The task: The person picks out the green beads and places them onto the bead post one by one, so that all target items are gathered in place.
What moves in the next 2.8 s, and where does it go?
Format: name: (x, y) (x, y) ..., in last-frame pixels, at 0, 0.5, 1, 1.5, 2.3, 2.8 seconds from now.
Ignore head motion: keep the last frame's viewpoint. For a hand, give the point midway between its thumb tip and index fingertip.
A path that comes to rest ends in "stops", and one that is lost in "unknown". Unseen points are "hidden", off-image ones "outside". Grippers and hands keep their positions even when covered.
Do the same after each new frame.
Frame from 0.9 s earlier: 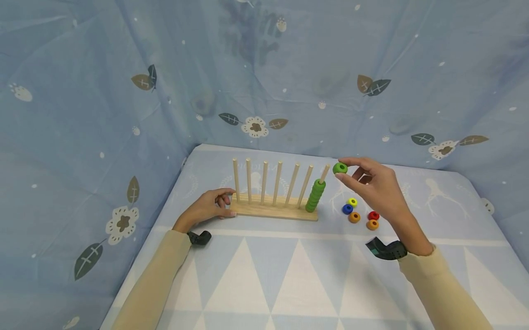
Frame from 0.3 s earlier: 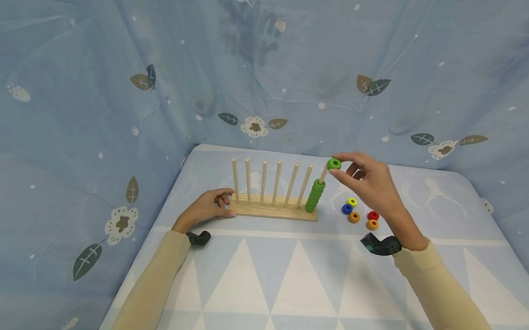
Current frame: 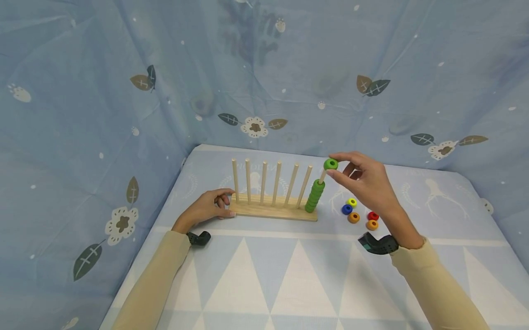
green wooden bead: (331, 165) (328, 164) (326, 167) (324, 171) (321, 178) hidden
right hand: (328, 166) (325, 165) (323, 168) (321, 172) (318, 181) unknown

